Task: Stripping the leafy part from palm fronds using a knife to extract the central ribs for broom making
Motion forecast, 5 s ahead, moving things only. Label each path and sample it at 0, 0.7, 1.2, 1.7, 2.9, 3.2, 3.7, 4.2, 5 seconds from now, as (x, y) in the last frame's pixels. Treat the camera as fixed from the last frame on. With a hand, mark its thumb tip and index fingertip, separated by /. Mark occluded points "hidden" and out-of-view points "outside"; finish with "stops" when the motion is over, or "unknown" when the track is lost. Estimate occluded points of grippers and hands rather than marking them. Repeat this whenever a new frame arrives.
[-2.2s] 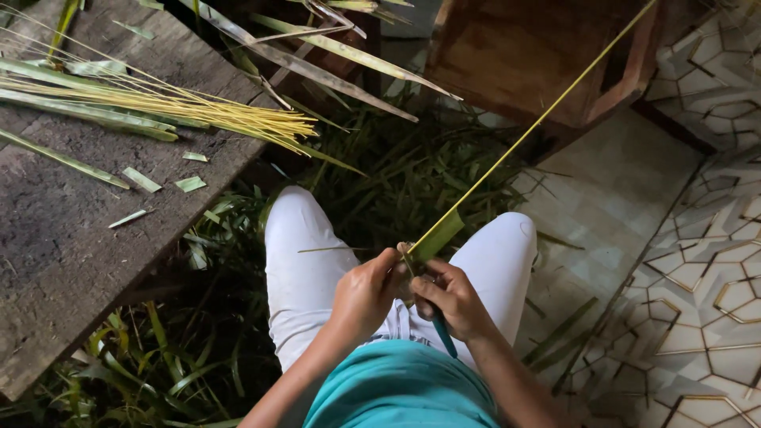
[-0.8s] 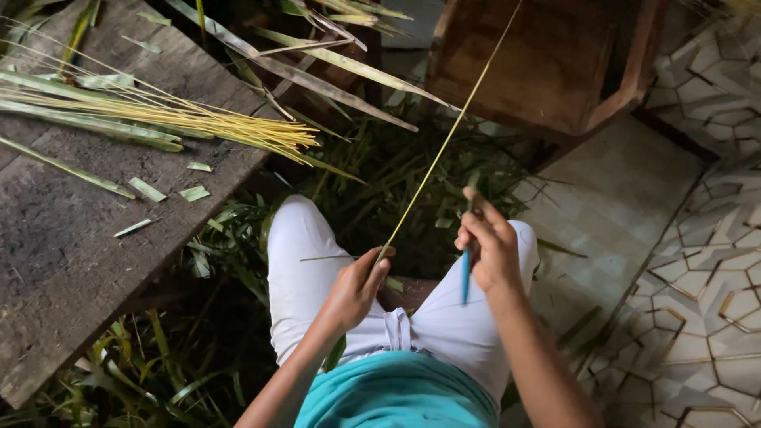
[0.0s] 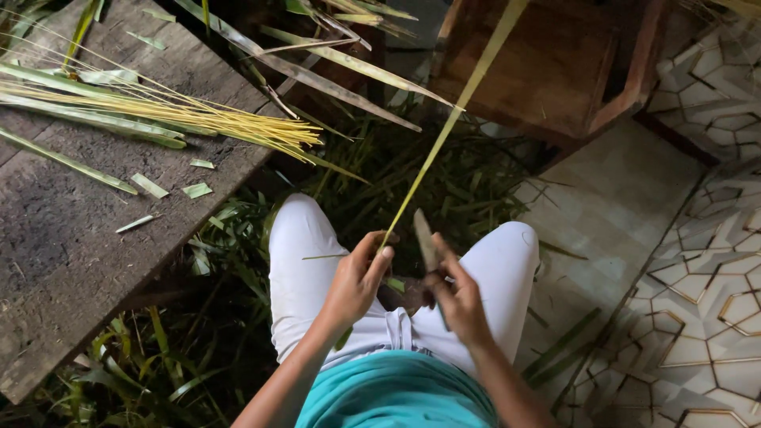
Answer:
knife with teal handle: (433, 269) (458, 244) (427, 278) (454, 274) (455, 279) (445, 264) (435, 276) (429, 284) (490, 243)
palm leaflet with long yellow rib: (447, 131) (494, 155) (531, 142) (496, 165) (502, 146) (501, 168) (503, 178) (490, 153) (480, 201)
left hand: (389, 253)/(395, 238) (394, 293)/(407, 264) (390, 288)/(399, 247) (381, 287)/(384, 262) (383, 291)/(391, 285) (378, 287)/(386, 257) (380, 285)/(388, 258) (382, 289)/(397, 278) (376, 300)/(389, 305)
right hand: (432, 278)/(439, 239) (453, 248)/(446, 216) (426, 284)/(408, 247) (447, 268)/(427, 229) (446, 271)/(424, 233) (445, 267)/(425, 236) (434, 277)/(414, 246) (429, 286)/(407, 254) (493, 232)/(473, 203)

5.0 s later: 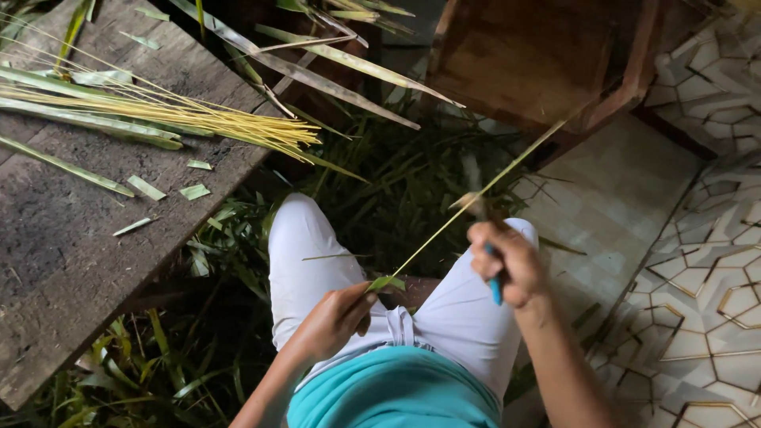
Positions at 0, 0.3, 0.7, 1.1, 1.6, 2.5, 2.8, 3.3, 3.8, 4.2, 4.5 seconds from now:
knife with teal handle: (486, 240) (430, 278) (461, 265) (415, 285) (415, 282) (433, 225) (451, 197) (438, 244) (410, 266) (440, 230) (397, 262)
palm leaflet with long yellow rib: (476, 197) (489, 185) (487, 148) (538, 146) (525, 149) (462, 161) (454, 140) (502, 141) (505, 126) (476, 134) (453, 136)
left hand: (372, 298)/(385, 303) (390, 291)/(395, 270) (384, 281)/(388, 288) (405, 275)/(399, 282) (400, 275)/(400, 292) (384, 276)/(393, 274) (375, 271)/(385, 262) (383, 275)/(396, 263) (366, 276)/(374, 243) (362, 271)/(369, 253) (363, 261)/(372, 261)
right hand: (489, 229)/(469, 200) (435, 277)/(416, 239) (460, 259)/(443, 225) (409, 288)/(401, 274) (420, 295)/(409, 287) (427, 242)/(426, 220) (451, 209)/(451, 180) (432, 233)/(430, 252) (409, 264)/(389, 239) (434, 233)/(420, 205) (398, 261)/(382, 233)

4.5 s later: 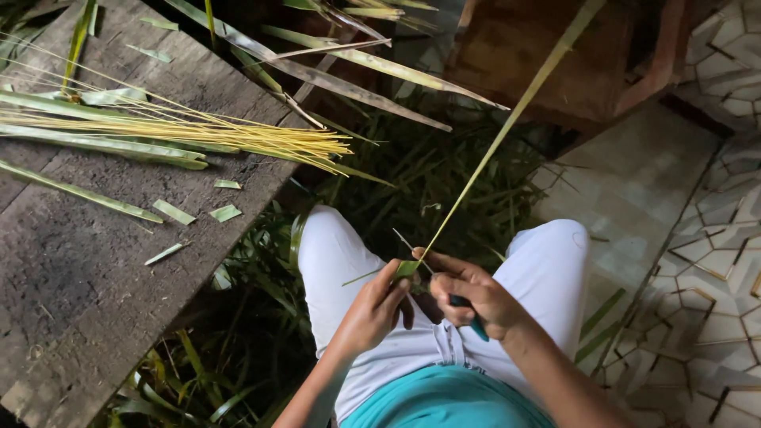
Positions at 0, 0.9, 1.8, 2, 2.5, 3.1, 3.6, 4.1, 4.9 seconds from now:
knife with teal handle: (440, 283) (463, 246) (454, 279) (436, 276) (429, 290) (467, 257) (429, 288) (434, 287) (438, 255)
palm leaflet with long yellow rib: (493, 147) (486, 157) (491, 143) (499, 144) (497, 146) (545, 150) (549, 153) (579, 164) (492, 145)
left hand: (405, 285)/(414, 284) (391, 290)/(407, 297) (385, 296)/(387, 293) (388, 293)/(392, 273) (390, 293)/(398, 292) (406, 287)/(414, 298) (421, 285)/(430, 273) (411, 281)/(412, 298) (411, 286)/(410, 281)
right hand: (442, 282)/(419, 251) (467, 246)/(443, 224) (445, 272)/(425, 236) (435, 278)/(413, 249) (425, 291)/(406, 254) (467, 261)/(452, 222) (432, 304)/(416, 261) (440, 308)/(423, 267) (440, 272)/(435, 238)

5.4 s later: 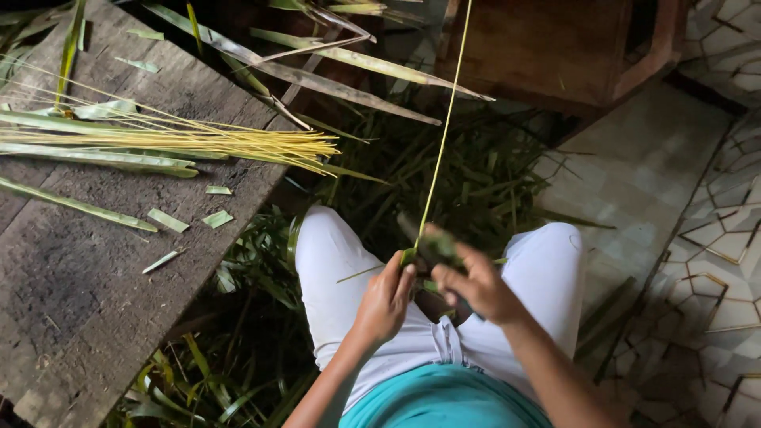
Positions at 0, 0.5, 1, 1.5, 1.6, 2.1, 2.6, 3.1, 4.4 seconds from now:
knife with teal handle: (435, 252) (446, 267) (438, 275) (448, 268) (443, 276) (442, 281) (460, 268) (475, 247) (453, 280)
palm leaflet with long yellow rib: (444, 137) (473, 131) (516, 132) (544, 133) (529, 135) (495, 135) (505, 134) (521, 139) (511, 134)
left hand: (415, 270)/(414, 258) (411, 279)/(416, 290) (404, 280)/(405, 262) (404, 275)/(402, 260) (404, 274)/(401, 257) (413, 278)/(417, 288) (410, 286)/(413, 294) (404, 288)/(399, 283) (403, 282)/(418, 297)
right hand: (433, 268)/(426, 258) (446, 271)/(424, 244) (437, 279)/(417, 244) (450, 269)/(429, 236) (442, 274)/(420, 240) (441, 284)/(416, 252) (457, 269)/(431, 238) (478, 252)/(449, 220) (450, 286)/(425, 245)

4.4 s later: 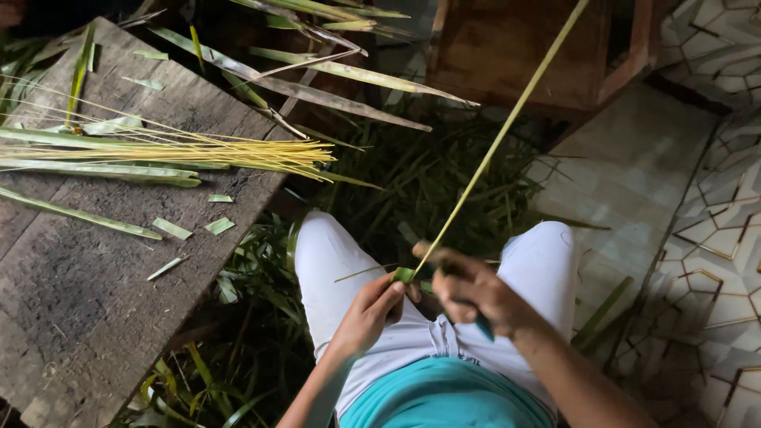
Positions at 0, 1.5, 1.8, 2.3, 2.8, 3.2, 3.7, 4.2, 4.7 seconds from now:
knife with teal handle: (447, 281) (490, 264) (501, 258) (470, 260) (459, 234) (446, 229) (442, 233) (451, 243) (464, 247)
palm leaflet with long yellow rib: (498, 139) (307, 316) (366, 306) (415, 291) (409, 282) (403, 281) (406, 277) (405, 267) (385, 259)
left hand: (400, 284)/(414, 298) (448, 306)/(446, 318) (436, 272)/(450, 249) (441, 269)/(445, 254) (421, 273)/(431, 253) (408, 281)/(415, 257) (412, 282)/(420, 258) (403, 279)/(411, 257) (384, 267)/(396, 249)
right hand: (444, 286)/(419, 247) (493, 240)/(487, 271) (501, 244)/(494, 270) (461, 271)/(483, 218) (444, 244)/(447, 194) (431, 235)/(433, 202) (432, 240)/(434, 201) (451, 227)/(452, 243) (458, 218)/(461, 241)

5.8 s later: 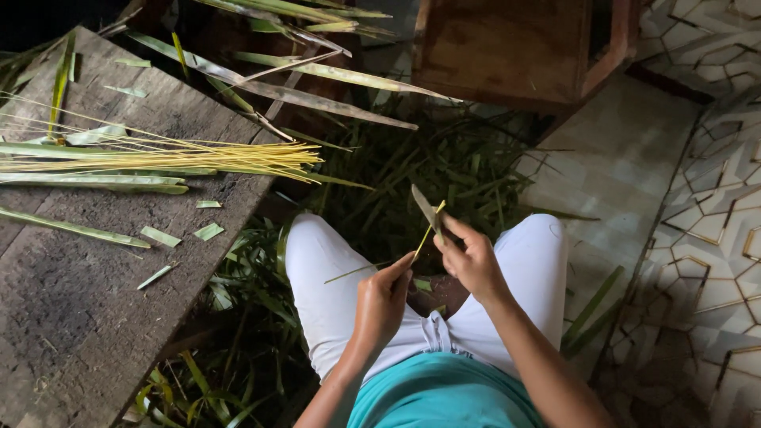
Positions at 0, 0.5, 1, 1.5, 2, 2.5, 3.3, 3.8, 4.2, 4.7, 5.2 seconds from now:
knife with teal handle: (440, 228) (441, 215) (420, 268) (431, 248) (469, 229) (448, 265) (453, 259) (444, 283) (458, 259) (451, 244) (448, 245)
left hand: (407, 277)/(417, 254) (398, 286)/(404, 268) (411, 270)/(413, 255) (405, 283)/(413, 262) (399, 295)/(409, 276) (405, 284)/(417, 270) (397, 291)/(407, 269) (398, 285)/(412, 273) (397, 295)/(416, 282) stops
right hand: (436, 238)/(434, 214) (437, 224)/(437, 200) (417, 274)/(416, 231) (429, 259)/(425, 235) (466, 227)/(457, 201) (446, 263)/(426, 242) (456, 254)/(431, 237) (435, 284)/(418, 246) (460, 259)/(437, 237) (446, 256)/(439, 223) (445, 261)/(438, 223)

